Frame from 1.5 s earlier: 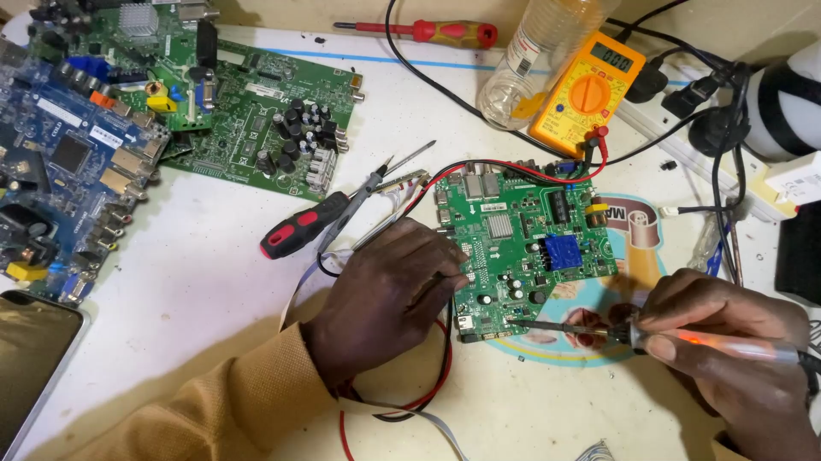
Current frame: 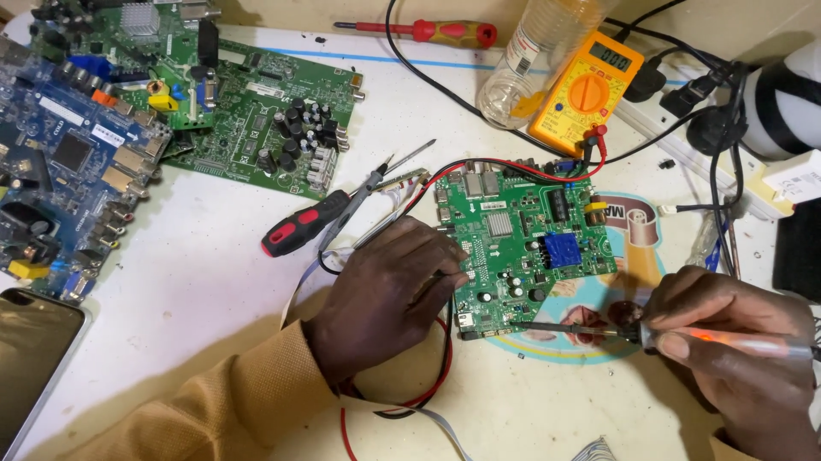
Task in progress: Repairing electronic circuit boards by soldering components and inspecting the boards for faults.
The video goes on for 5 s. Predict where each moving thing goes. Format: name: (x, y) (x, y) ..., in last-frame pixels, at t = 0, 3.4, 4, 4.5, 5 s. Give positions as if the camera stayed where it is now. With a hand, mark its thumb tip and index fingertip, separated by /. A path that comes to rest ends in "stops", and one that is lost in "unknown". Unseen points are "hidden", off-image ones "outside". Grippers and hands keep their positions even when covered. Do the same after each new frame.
soldering iron with translucent orange handle: (673, 338) hidden (725, 290) (748, 292) (758, 291)
blue circuit board: (54, 177) (318, 154) (539, 249) (577, 260) (589, 264)
left hand: (464, 273)/(452, 281) outside (433, 188)/(399, 158) (447, 239)/(444, 175) (460, 272)/(455, 189)

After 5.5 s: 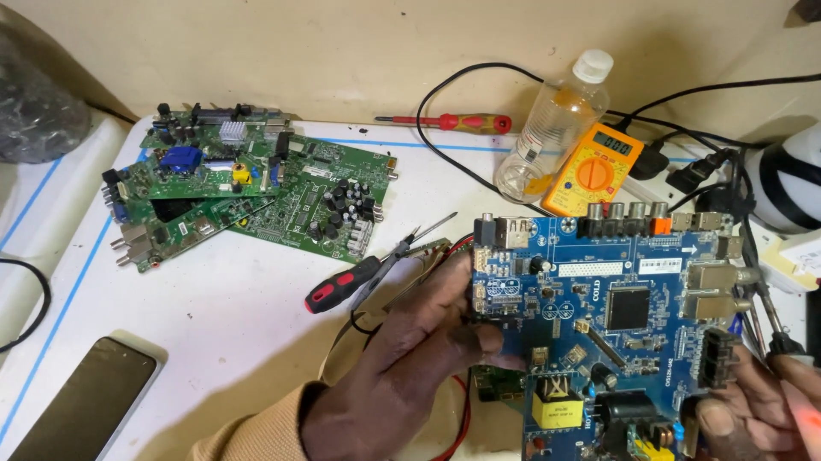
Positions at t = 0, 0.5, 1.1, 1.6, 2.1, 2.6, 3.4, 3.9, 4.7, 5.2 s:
soldering iron with translucent orange handle: (790, 371) (794, 371) (788, 372) (779, 386) (766, 395) (758, 385) (759, 384) (772, 400) (761, 394) (792, 384)
blue circuit board: (605, 333) (608, 335) (610, 336) (569, 322) (553, 310) (558, 314) (570, 320) (558, 322) (548, 321) (446, 246)
left hand: (474, 334)/(465, 248) (482, 331)/(468, 245) (505, 332)/(511, 244) (451, 279)/(450, 232) (441, 262)/(444, 204) (462, 271)/(470, 225) (483, 293)/(485, 227) (460, 271)/(470, 218) (453, 259)/(451, 212) (359, 169)/(359, 141)
right hand: (742, 375)/(719, 409) (726, 400)/(706, 392) (738, 399)/(760, 345) (703, 404)/(767, 365) (643, 403)/(733, 378) (644, 396)/(724, 368) (647, 395)/(717, 358) (650, 408)/(736, 382) (651, 404)/(732, 378) (707, 395)/(746, 362)

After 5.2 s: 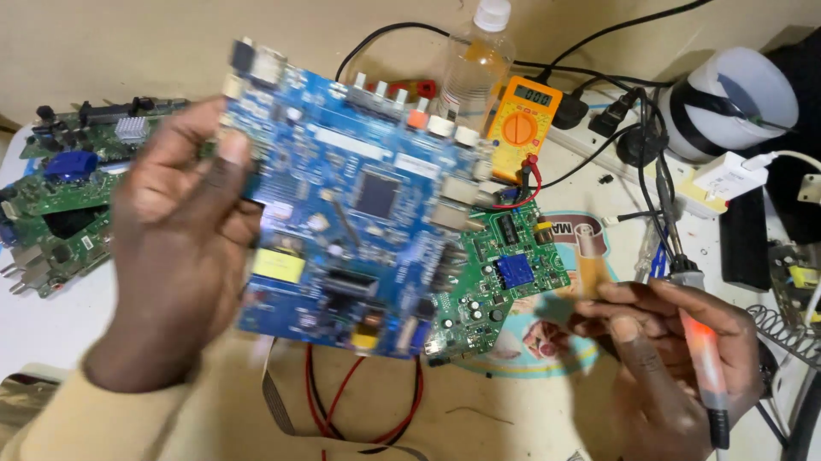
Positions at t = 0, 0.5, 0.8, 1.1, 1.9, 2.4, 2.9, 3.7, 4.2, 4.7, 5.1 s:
soldering iron with translucent orange handle: (690, 300) (572, 360) (527, 361) (555, 349) (672, 321) outside outside outside outside (730, 31) (739, 51)
blue circuit board: (355, 218) (206, 209) (210, 212) (226, 222) (221, 232) stops
tiny electronic component: hidden hidden hidden hidden hidden (610, 234) (628, 271) (621, 268) (615, 258) (596, 248) (599, 249)
left hand: (237, 146)/(237, 117) (131, 130)/(142, 117) (141, 136)/(137, 119) (159, 151)/(162, 141) (524, 358)/(547, 337) (604, 245)/(612, 213) (622, 278)/(613, 240) (601, 291)/(594, 273) (602, 280)/(600, 266) (605, 272)/(584, 261) (597, 267)/(568, 261)
right hand: (621, 323)/(653, 286) (510, 382)/(529, 373) (486, 375)/(486, 370) (517, 355)/(507, 355) (558, 361)/(646, 336) (636, 259)/(812, 149) (663, 262)/outside (671, 278)/outside (784, 300)/outside (631, 256)/(763, 98) (637, 270)/(759, 111)

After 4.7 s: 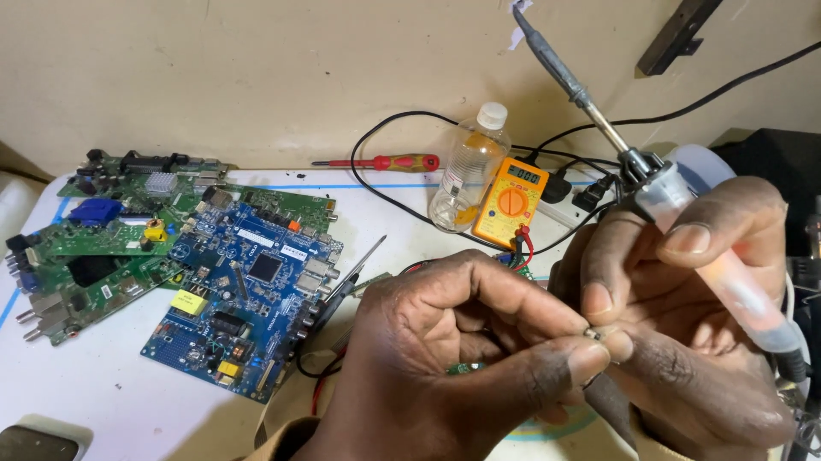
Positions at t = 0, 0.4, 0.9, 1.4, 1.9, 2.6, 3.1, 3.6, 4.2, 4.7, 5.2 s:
soldering iron with translucent orange handle: (670, 205) (678, 210) (673, 205) (667, 201) (666, 203) (661, 204) (662, 201) (656, 210) (569, 322) (599, 343) (597, 422)
left hand: (601, 351)/(583, 340) (593, 345)/(570, 337) (588, 345)/(588, 344) (594, 345)/(591, 342) (598, 346)/(594, 349) (597, 347)/(590, 348) (581, 330)/(587, 336) (540, 295)/(544, 300) (494, 365)/(497, 367) (463, 372)/(461, 379) (451, 372)/(447, 380)
right hand: (618, 341)/(692, 248) (623, 350)/(693, 252) (620, 337)/(701, 257) (625, 321)/(696, 253) (624, 330)/(697, 256) (624, 323)/(692, 251) (620, 321)/(687, 248) (572, 302)/(650, 246) (503, 371)/(539, 353) (606, 375)/(594, 320) (602, 416)/(594, 405)

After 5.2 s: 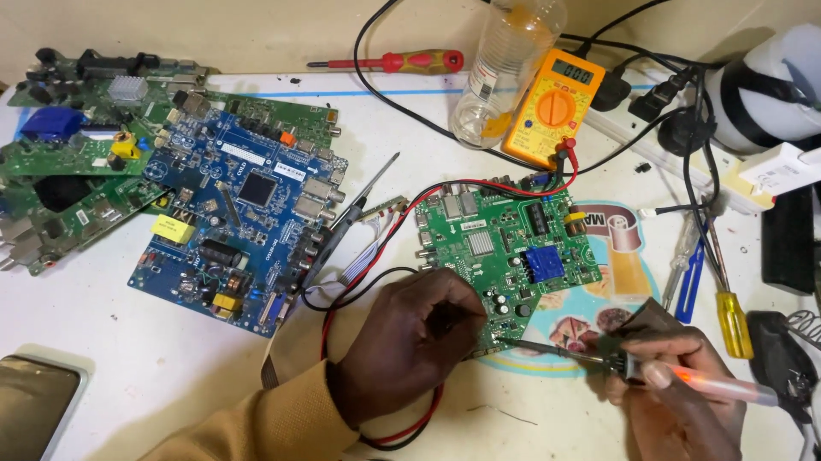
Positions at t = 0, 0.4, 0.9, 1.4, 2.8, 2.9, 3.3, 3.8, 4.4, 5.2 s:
soldering iron with translucent orange handle: (644, 370) (636, 372) (630, 372) (636, 374) (638, 376) (640, 378) (659, 383) (659, 383) (634, 377) (636, 378)
right hand: (653, 365)/(640, 351) (639, 369)/(623, 353) (634, 370)/(621, 357) (639, 373)/(628, 364) (641, 374)/(627, 364) (644, 374)/(631, 366) (671, 381)/(655, 372) (665, 385)/(656, 370) (639, 374)/(621, 362) (642, 376)/(625, 359)

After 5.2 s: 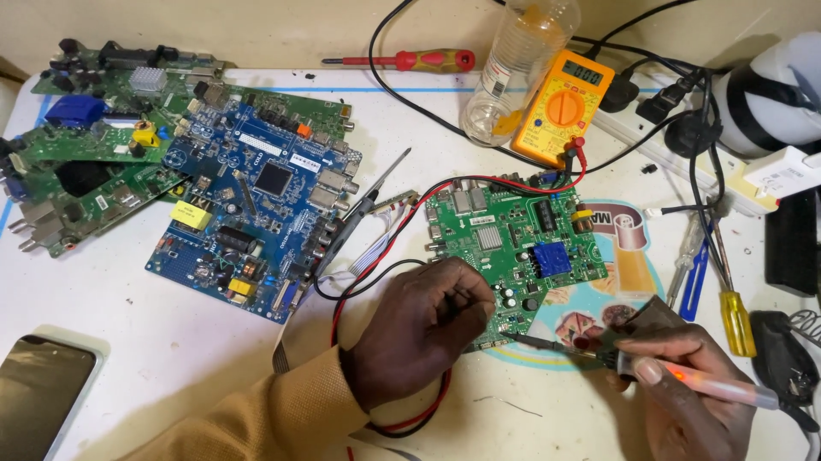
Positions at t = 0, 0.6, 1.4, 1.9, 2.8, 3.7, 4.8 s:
soldering iron with translucent orange handle: (641, 366) (646, 370) (651, 371) (641, 355) (656, 362) (673, 362) (680, 342)
left hand: (483, 310)/(483, 318) (482, 311)/(483, 319) (484, 312)/(483, 318) (479, 314)/(481, 317) (480, 313)/(482, 318) (479, 316)/(482, 320) (450, 305)/(426, 257)
right hand: (647, 364)/(630, 349) (652, 367)/(638, 355) (651, 370)/(640, 356) (646, 348)/(628, 338) (664, 348)/(646, 343) (680, 353)/(661, 347) (643, 317)/(645, 274)

